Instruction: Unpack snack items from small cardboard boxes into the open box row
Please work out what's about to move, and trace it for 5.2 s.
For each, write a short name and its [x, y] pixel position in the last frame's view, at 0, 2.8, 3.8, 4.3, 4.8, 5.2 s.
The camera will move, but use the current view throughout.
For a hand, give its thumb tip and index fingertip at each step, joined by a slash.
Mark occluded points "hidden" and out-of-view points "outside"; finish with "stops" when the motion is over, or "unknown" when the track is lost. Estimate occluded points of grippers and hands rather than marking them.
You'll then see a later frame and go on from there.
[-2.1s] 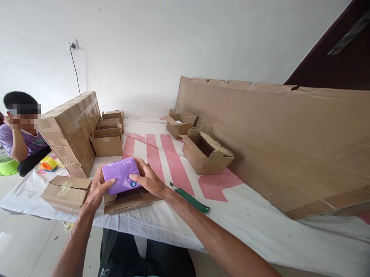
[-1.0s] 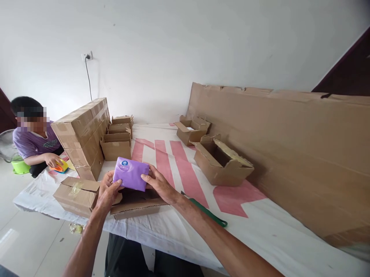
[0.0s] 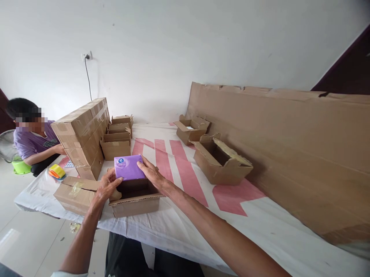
purple tissue pack: [129, 168] [123, 155] [127, 152] [123, 155] stops
left hand: [125, 177]/[124, 171] [117, 161]/[111, 154] [117, 155]/[121, 152] [116, 159]/[118, 154] [100, 185]/[100, 186] [96, 191]/[95, 190]
right hand: [135, 162]/[134, 155] [154, 180]/[155, 186] [154, 180]/[154, 185] [155, 180]/[154, 186] [157, 185]/[157, 189] [154, 186]/[156, 189]

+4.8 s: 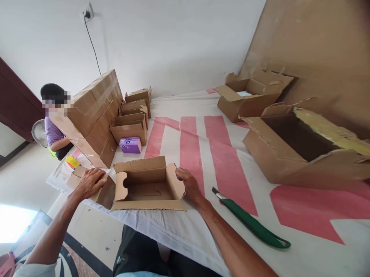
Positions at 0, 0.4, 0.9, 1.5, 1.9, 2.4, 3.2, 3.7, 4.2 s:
small open cardboard box: [147, 187] [147, 187] [147, 187] [143, 168] [137, 163] [125, 148] [124, 153] stops
left hand: [105, 178]/[107, 177] [101, 184]/[102, 182] [135, 210]/[132, 185] [129, 178]/[133, 182] [124, 175]/[128, 176] [114, 155]/[117, 158] [131, 190]/[134, 186] [171, 269]/[176, 271] [147, 257]/[151, 264]
right hand: [174, 177]/[174, 182] [171, 178]/[173, 181] [172, 178]/[173, 181] [172, 172]/[168, 176] stops

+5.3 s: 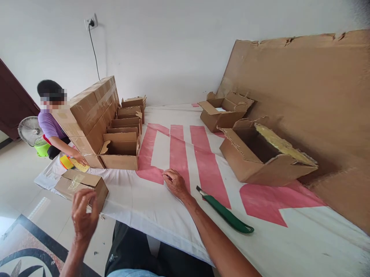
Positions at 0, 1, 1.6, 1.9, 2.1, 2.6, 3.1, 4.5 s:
small taped cardboard box: [82, 189] [111, 199] [135, 203] [135, 203] [135, 203] [135, 205] [144, 205] [136, 204]
left hand: [95, 196]/[97, 196] [97, 189]/[93, 181] [111, 198]/[110, 185] [110, 196]/[110, 186] [110, 196]/[110, 187] [110, 197]/[111, 189] [114, 201]/[114, 191] [109, 192]/[113, 191]
right hand: [164, 176]/[161, 177] [164, 176]/[161, 179] [164, 178]/[162, 180] [164, 178]/[162, 180] [164, 178]/[162, 180] [165, 179]/[163, 182] [165, 182]/[164, 183] [165, 190]/[160, 179]

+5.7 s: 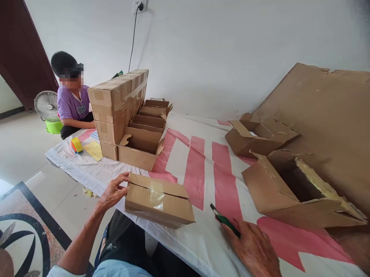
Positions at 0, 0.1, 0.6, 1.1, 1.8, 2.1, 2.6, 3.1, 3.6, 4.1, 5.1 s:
small taped cardboard box: [158, 201] [158, 202] [158, 203] [152, 198] [151, 192] [151, 193] [151, 193] [150, 193] [150, 192] [151, 192] [153, 193]
green utility knife: [227, 222] [227, 224] [207, 216] [191, 203] [196, 199] [178, 187] [167, 184] [177, 185] [187, 186] [216, 208] [265, 240]
left hand: [133, 187]/[133, 185] [134, 190]/[133, 187] [134, 191]/[134, 187] [128, 187]/[129, 184] [128, 184]/[129, 178] [128, 184]/[129, 178] [127, 185]/[128, 180] [127, 184]/[129, 179] [128, 184]/[128, 179] [128, 184]/[130, 175] [131, 204]/[129, 163]
right hand: [223, 224]/[227, 224] [223, 227]/[229, 229] [209, 210]/[200, 213] [192, 199]/[187, 206] [194, 204]/[184, 197] [177, 192]/[170, 189] [170, 186]/[161, 186] unknown

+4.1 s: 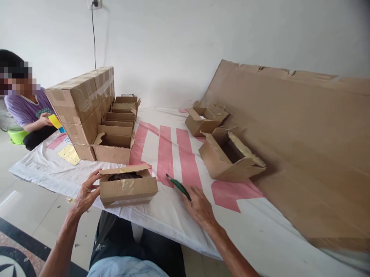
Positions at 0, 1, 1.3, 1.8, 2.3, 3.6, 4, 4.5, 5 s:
small taped cardboard box: [128, 187] [133, 187] [133, 188] [134, 186] [138, 184] [137, 189] [138, 190] [139, 196] [145, 190]
green utility knife: [180, 187] [194, 203] stops
red and clear rice cracker bag: [124, 177] [124, 177] [124, 177] [124, 177] [124, 177] [130, 186] [132, 186] [146, 180] [167, 143]
left hand: [105, 185]/[107, 176] [109, 204]/[105, 164] [110, 204]/[105, 164] [113, 195]/[106, 163] [108, 181]/[106, 164] [111, 191]/[108, 173] [110, 191]/[108, 175] [109, 190]/[108, 173] [115, 179]/[115, 165]
right hand: [181, 191]/[178, 185] [161, 198]/[154, 187] [143, 191]/[144, 167] [164, 180]/[160, 169] [172, 189]/[168, 174] [146, 183]/[146, 189] [147, 182]/[145, 189] [159, 166]/[158, 175] [185, 131]/[178, 136]

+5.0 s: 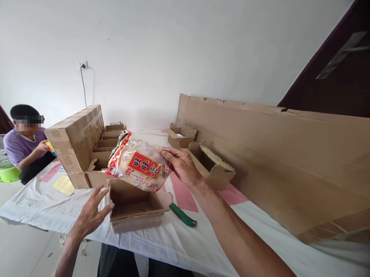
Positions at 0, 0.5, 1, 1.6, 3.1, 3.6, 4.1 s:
red and clear rice cracker bag: [140, 164] [126, 165] [129, 168] [128, 170] [127, 152] [128, 148] [173, 143]
left hand: [111, 203]/[110, 189] [130, 185]/[124, 168] [121, 174]/[124, 169] [124, 174]/[124, 163] [122, 170]/[119, 158] [123, 168]/[119, 156] [101, 171]/[99, 167]
right hand: [158, 153]/[156, 157] [147, 157]/[145, 160] [149, 165]/[149, 168] [145, 172]/[148, 178] [134, 157]/[136, 162] unknown

